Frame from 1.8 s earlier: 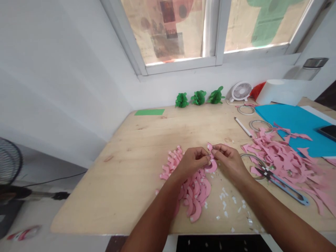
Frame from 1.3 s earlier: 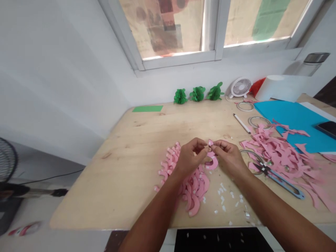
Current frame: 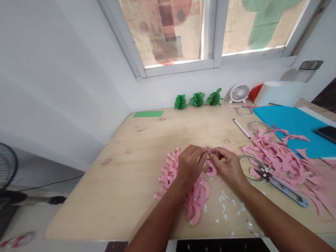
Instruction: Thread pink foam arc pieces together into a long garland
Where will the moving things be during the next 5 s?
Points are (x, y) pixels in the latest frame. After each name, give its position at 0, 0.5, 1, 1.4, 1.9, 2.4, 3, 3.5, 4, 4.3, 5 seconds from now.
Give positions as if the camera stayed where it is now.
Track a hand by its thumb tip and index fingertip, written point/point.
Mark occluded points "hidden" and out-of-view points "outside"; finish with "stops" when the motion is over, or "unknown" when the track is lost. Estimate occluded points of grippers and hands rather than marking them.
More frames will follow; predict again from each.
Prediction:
pink wavy foam garland piece: (211, 162) (210, 163) (210, 163) (210, 163) (213, 159) (214, 158) (206, 150) stops
right hand: (209, 155)/(207, 157) (209, 155)/(207, 157) (210, 155)/(208, 158) (208, 153)/(206, 156) (212, 150)/(211, 151) (213, 149)/(213, 149) (207, 155)/(206, 155) (209, 153)/(211, 157) (210, 155)/(210, 158) stops

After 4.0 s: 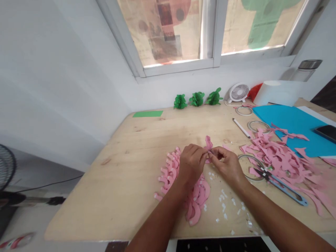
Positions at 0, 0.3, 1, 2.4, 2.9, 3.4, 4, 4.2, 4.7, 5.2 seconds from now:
pink wavy foam garland piece: (208, 148) (209, 149) (207, 149) (210, 144) stops
right hand: (210, 155)/(209, 158) (210, 156)/(208, 157) (208, 155)/(208, 158) (208, 153)/(212, 158) (210, 153)/(210, 155) (209, 152)/(212, 157) (210, 153)/(217, 161) stops

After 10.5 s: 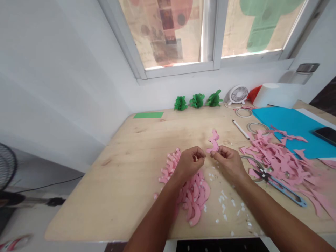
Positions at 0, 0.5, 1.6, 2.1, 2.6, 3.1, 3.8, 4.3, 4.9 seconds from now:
pink wavy foam garland piece: (214, 141) (211, 144) (206, 149) (205, 151) (202, 154) (201, 155) (202, 156) (203, 155) (204, 153)
left hand: (203, 160)/(205, 160) (207, 157)/(208, 149) (203, 152)/(203, 148) (203, 152)/(204, 154) (204, 150)/(202, 148) (203, 150)/(200, 148) (205, 152)/(203, 149) (206, 151)/(203, 146) (205, 155)/(203, 148)
right hand: (211, 152)/(217, 159) (209, 153)/(212, 159) (206, 158)/(205, 163) (203, 161)/(207, 167) (203, 163)/(207, 171) (203, 162)/(206, 170) (202, 163)/(206, 170) (203, 160)/(204, 167) (204, 160)/(204, 165)

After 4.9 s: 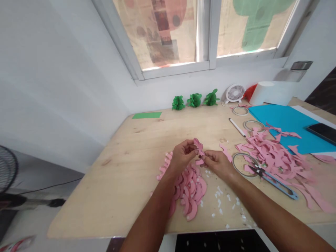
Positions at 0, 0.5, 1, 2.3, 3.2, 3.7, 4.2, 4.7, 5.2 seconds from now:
pink wavy foam arc piece: (153, 194) (153, 194) (153, 194) (153, 194) (161, 206) (163, 178) (192, 156) (189, 153) (190, 153)
left hand: (200, 152)/(199, 146) (200, 151)/(200, 147) (201, 152)/(200, 147) (178, 153)/(180, 154) (150, 200)/(152, 199) (154, 173)/(152, 174) (191, 152)/(191, 151) (189, 149)/(187, 140) (190, 144)/(185, 143)
right hand: (200, 157)/(200, 162) (201, 156)/(202, 162) (201, 155)/(202, 160) (204, 152)/(204, 158) (203, 153)/(204, 158) (204, 152)/(202, 155) (204, 151)/(204, 157) (201, 153)/(202, 159) (198, 157)/(201, 164)

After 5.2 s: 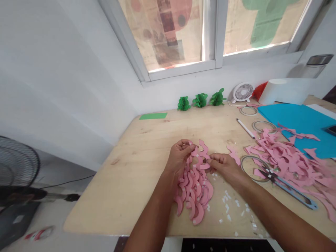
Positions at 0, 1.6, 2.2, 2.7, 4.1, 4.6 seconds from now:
pink wavy foam arc piece: (196, 155) (203, 159) stops

